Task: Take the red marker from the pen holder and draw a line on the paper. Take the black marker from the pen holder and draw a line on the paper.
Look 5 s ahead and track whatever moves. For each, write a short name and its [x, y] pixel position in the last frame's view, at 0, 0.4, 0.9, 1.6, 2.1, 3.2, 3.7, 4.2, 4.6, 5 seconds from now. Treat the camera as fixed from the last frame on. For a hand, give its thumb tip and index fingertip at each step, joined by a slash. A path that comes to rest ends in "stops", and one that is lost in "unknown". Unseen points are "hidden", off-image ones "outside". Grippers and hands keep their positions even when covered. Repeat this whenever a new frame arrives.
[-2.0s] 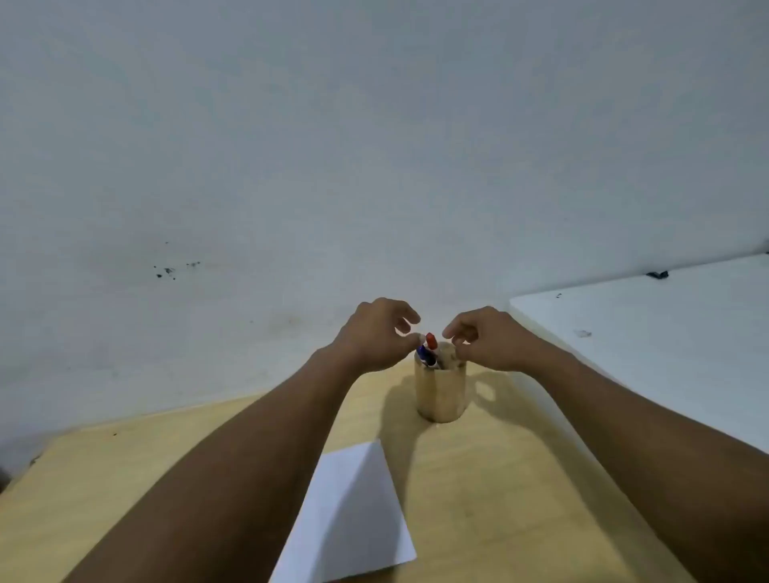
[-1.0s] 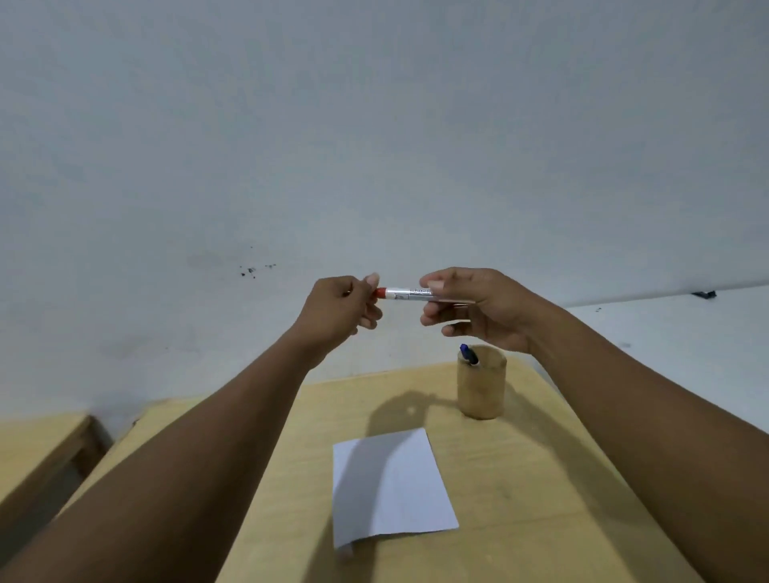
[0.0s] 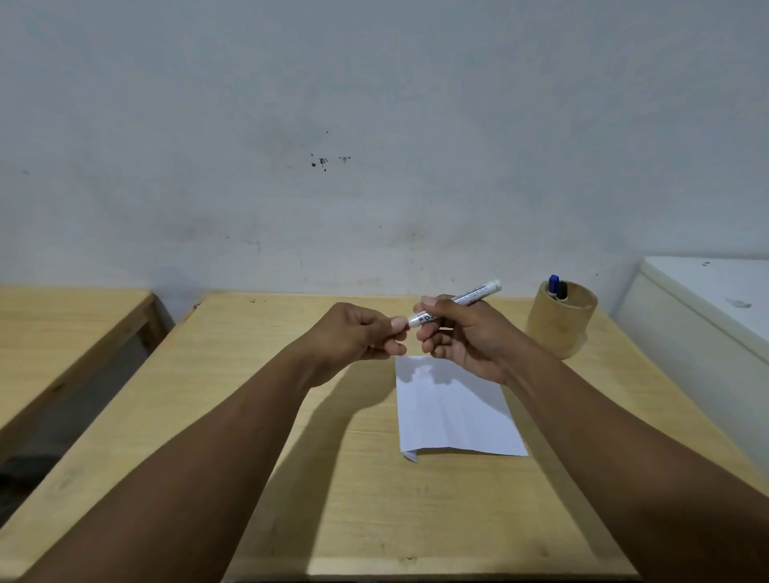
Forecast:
red marker: [452, 304] [458, 309] [443, 338] [440, 340] [498, 298] [539, 266] [576, 263] [571, 296] stops
black marker: [561, 292] [561, 292] [561, 292] [561, 292] [561, 292] [561, 292] [561, 292] [564, 294] [562, 254] [487, 214]
red marker cap: [420, 317] [401, 354] hidden hidden [399, 342] hidden [568, 234] [572, 289] stops
black marker cap: [562, 290] [562, 290] [562, 290] [562, 290] [562, 290] [562, 290] [562, 290] [566, 292] [554, 233] [458, 191]
left hand: [402, 323]/[399, 344] [402, 348]/[404, 364] [402, 377]/[393, 390] [402, 380]/[396, 389] [399, 343]/[398, 351] [504, 269]/[495, 273] [592, 234]/[585, 226] [564, 289]/[568, 283] [558, 219]/[550, 224] [459, 166]/[448, 198]
right hand: [423, 301]/[419, 313] [424, 311]/[419, 312] [409, 342]/[412, 349] [408, 358]/[412, 362] [459, 290]/[461, 295] [548, 248]/[546, 261] [586, 275]/[581, 275] [579, 300]/[580, 306] [584, 277]/[577, 251] [499, 215]/[488, 215]

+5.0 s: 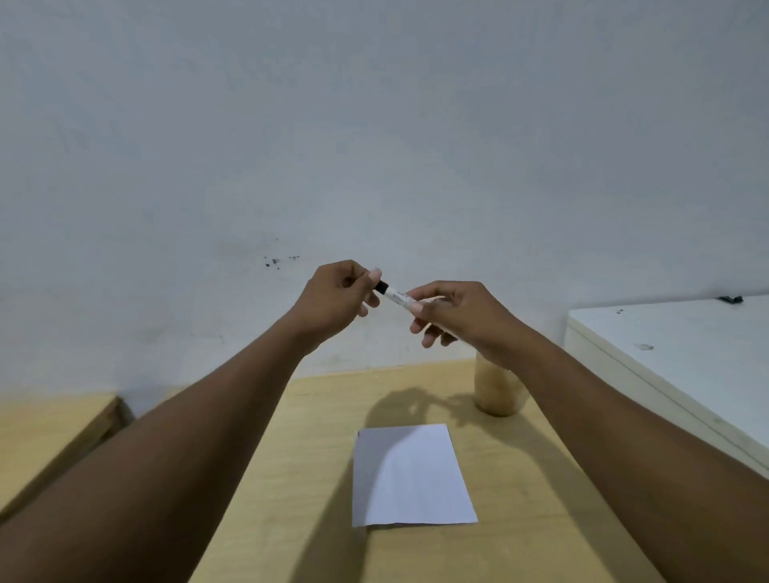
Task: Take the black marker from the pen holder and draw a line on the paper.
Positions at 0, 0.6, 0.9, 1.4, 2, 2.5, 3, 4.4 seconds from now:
black marker: [406, 302] [375, 374] [391, 383] [421, 377] [403, 410] [399, 414] [436, 368] [506, 325]
black marker cap: [380, 286] [339, 372] [348, 387] [318, 400] [343, 430] [343, 432] [345, 402] [488, 305]
left hand: [376, 268]/[374, 291] [334, 355]/[338, 389] [345, 372]/[347, 405] [311, 389]/[314, 418] [337, 413]/[335, 445] [336, 413]/[335, 445] [339, 391]/[344, 416] [490, 296]/[482, 301]
right hand: [413, 303]/[407, 302] [384, 359]/[369, 368] [372, 371]/[366, 380] [399, 377]/[392, 379] [371, 421]/[374, 426] [369, 429]/[373, 432] [405, 366]/[406, 367] [506, 305]/[508, 323]

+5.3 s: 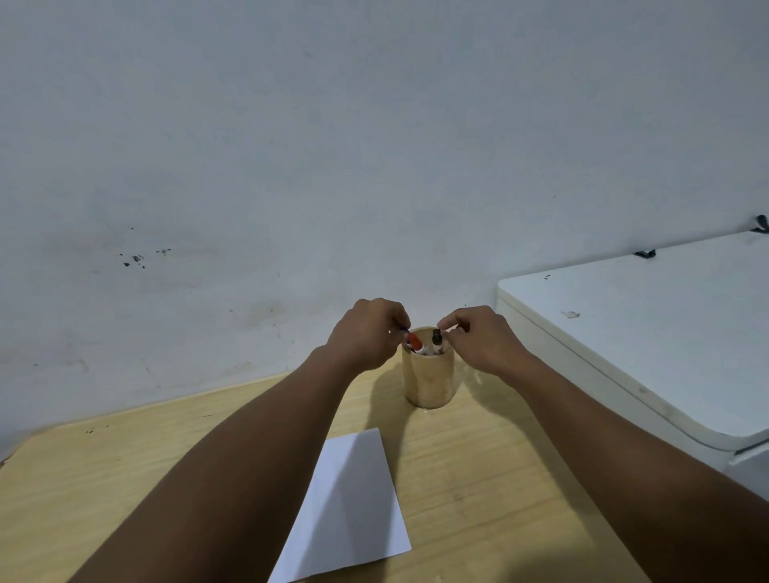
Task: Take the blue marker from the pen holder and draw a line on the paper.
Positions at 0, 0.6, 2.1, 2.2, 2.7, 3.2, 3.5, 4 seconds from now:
blue marker: [405, 337] [314, 323] [313, 433] [311, 435] [310, 436] [334, 388] [343, 350] [364, 341]
blue marker cap: [335, 317] [264, 294] [240, 467] [236, 472] [236, 475] [230, 451] [257, 371] [309, 343]
left hand: [402, 332]/[406, 330] [254, 277]/[260, 291] [246, 444]/[238, 480] [243, 447]/[234, 485] [242, 449]/[237, 488] [239, 431]/[229, 461] [260, 368]/[268, 371] [308, 341]/[313, 347]
right hand: [454, 330]/[438, 329] [311, 316]/[310, 310] [285, 446]/[287, 451] [282, 451]/[288, 456] [280, 454]/[290, 459] [301, 386]/[306, 392] [326, 342]/[316, 349] [343, 326]/[340, 339]

